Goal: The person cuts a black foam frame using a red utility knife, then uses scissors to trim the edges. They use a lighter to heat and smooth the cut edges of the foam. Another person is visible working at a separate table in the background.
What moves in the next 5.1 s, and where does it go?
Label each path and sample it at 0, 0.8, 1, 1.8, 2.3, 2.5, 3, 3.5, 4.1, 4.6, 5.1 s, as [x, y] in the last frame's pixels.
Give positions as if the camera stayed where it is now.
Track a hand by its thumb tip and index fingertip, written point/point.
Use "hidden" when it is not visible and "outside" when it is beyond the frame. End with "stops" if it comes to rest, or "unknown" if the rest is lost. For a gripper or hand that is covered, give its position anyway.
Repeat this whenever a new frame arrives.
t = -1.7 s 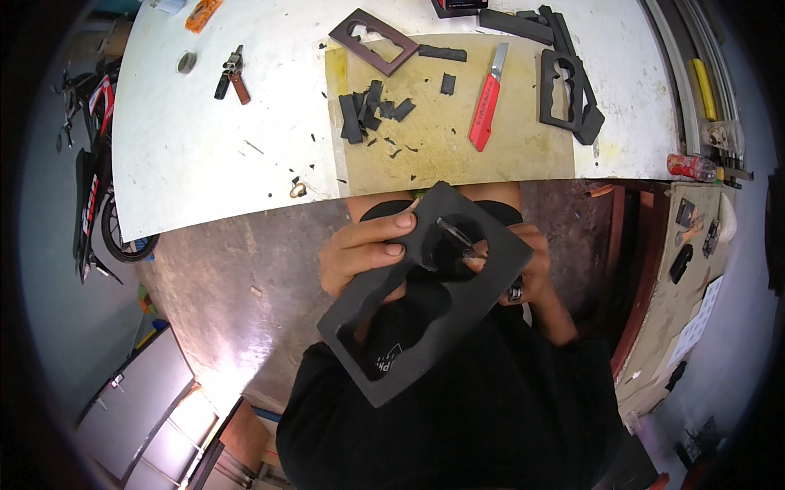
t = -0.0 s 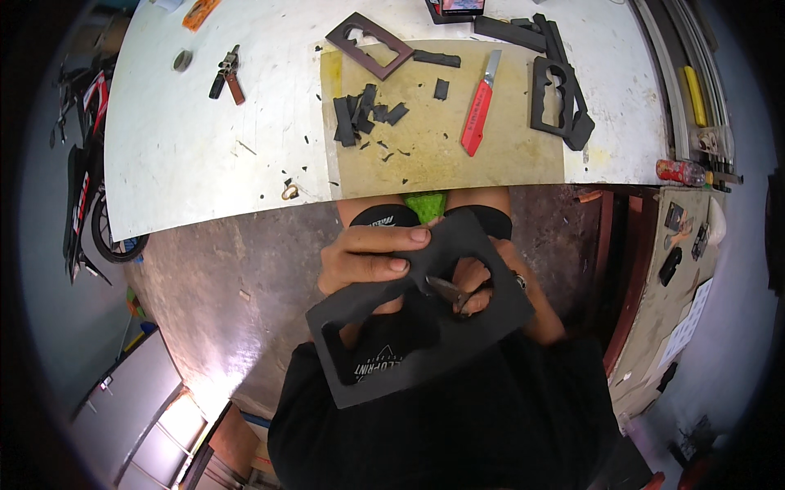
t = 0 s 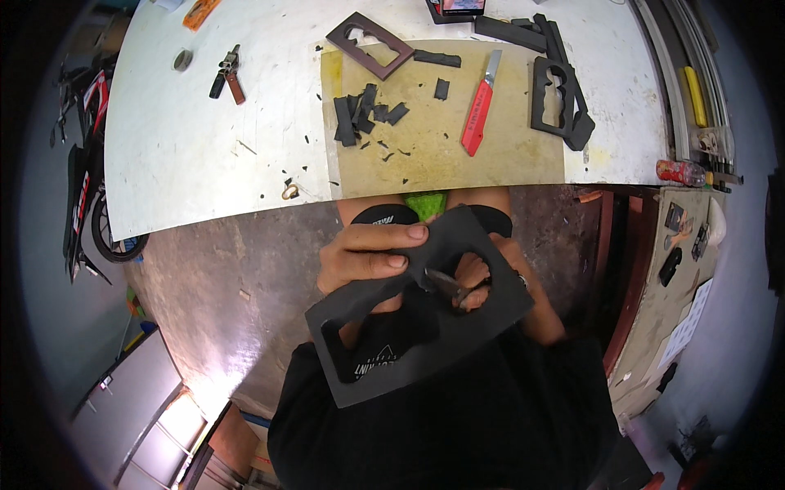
large black foam frame: [420, 306] [424, 243] [416, 244] [376, 271] [357, 277] [349, 273] [342, 277] [350, 285] [382, 279] [389, 240] [397, 244]
black-handled scissors: [455, 289] [506, 151] stops
orange lighter: [521, 282] [521, 164] [518, 155] [468, 260] [440, 270] [429, 261] [415, 257] [426, 249] [452, 244] [480, 213] [482, 209]
left hand: [410, 286]/[398, 263] [390, 225]/[394, 234] [382, 225]/[388, 232] [386, 226]/[365, 207] [370, 231]/[359, 223] [358, 225]/[348, 223] [344, 227]/[344, 220] [346, 232]/[326, 224] [369, 226]/[351, 215] [397, 182]/[378, 178] [409, 180]/[392, 177]
right hand: [468, 302]/[459, 292] [503, 157]/[512, 157] [513, 148]/[525, 147] [412, 265]/[396, 227] [386, 273]/[371, 236] [376, 267]/[359, 232] [362, 265]/[345, 231] [376, 264]/[344, 239] [398, 262]/[378, 258] [428, 221]/[398, 202] [430, 223]/[399, 207]

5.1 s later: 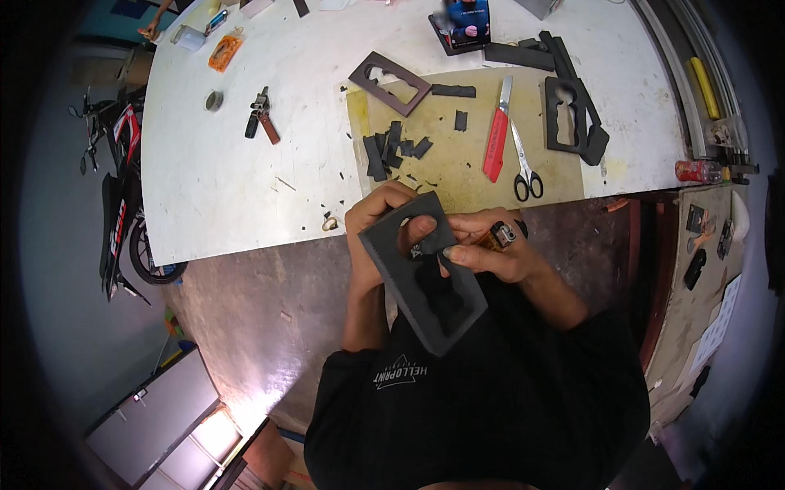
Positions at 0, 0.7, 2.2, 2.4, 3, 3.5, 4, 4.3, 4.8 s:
orange lighter: [497, 236] [500, 229] [499, 234] [494, 241] [499, 234] [498, 255] [501, 242] [501, 241] [500, 256]
right hand: [452, 252]/[425, 238] [458, 244]/[427, 233] [456, 250]/[444, 253] [453, 261]/[448, 260] [455, 248]/[430, 232] [453, 269]/[440, 260] [456, 258]/[432, 244] [457, 255]/[433, 243] [453, 264]/[439, 252]

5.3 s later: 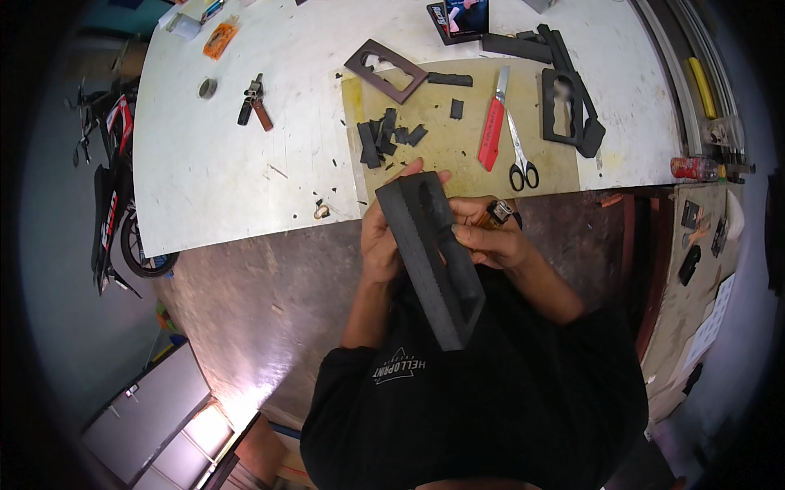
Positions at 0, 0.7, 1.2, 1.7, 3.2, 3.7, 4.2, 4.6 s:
large black foam frame: [432, 258] [448, 233] [449, 223] [444, 225] [416, 170] [441, 204] stops
orange lighter: [494, 216] [493, 192] [514, 189] [508, 191] hidden [454, 250] [453, 258] [453, 258]
left hand: [408, 204]/[414, 166] [410, 195]/[400, 175] [418, 217]/[418, 184] [415, 215]/[413, 184] [410, 204]/[390, 179] [403, 219]/[404, 233] [404, 223]/[405, 238] [403, 223]/[408, 238]
right hand: [457, 231]/[421, 221] [499, 179]/[461, 187] [470, 200]/[466, 185] [462, 202]/[458, 184] [462, 194]/[456, 220] [451, 247]/[452, 246] [448, 263]/[428, 239] [446, 268]/[424, 238]

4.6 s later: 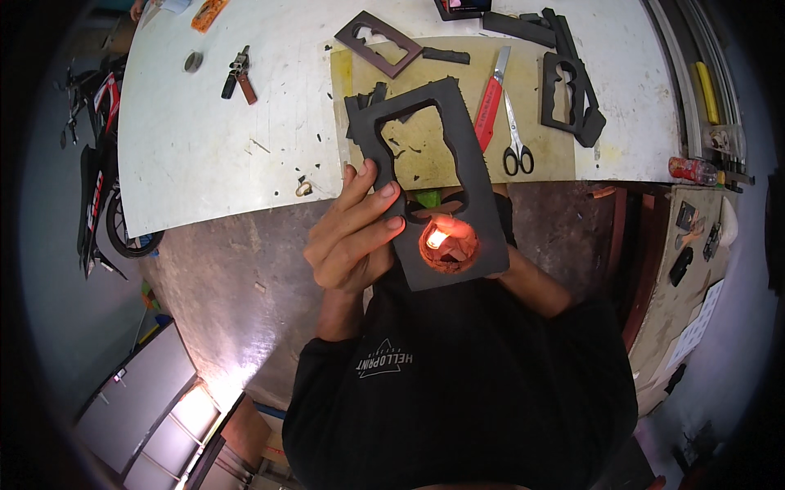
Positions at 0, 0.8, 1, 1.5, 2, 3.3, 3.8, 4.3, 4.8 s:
orange lighter: [440, 241] [437, 234] [436, 236] [434, 233] [428, 242] [427, 248] [431, 244] [441, 257] [440, 259]
right hand: [432, 253]/[410, 220] [444, 237]/[422, 194] [444, 234]/[421, 193] [430, 217]/[409, 217] [427, 247]/[417, 228] [424, 230]/[407, 230] [432, 240]/[415, 215] [441, 250]/[420, 244] [442, 245]/[423, 255]

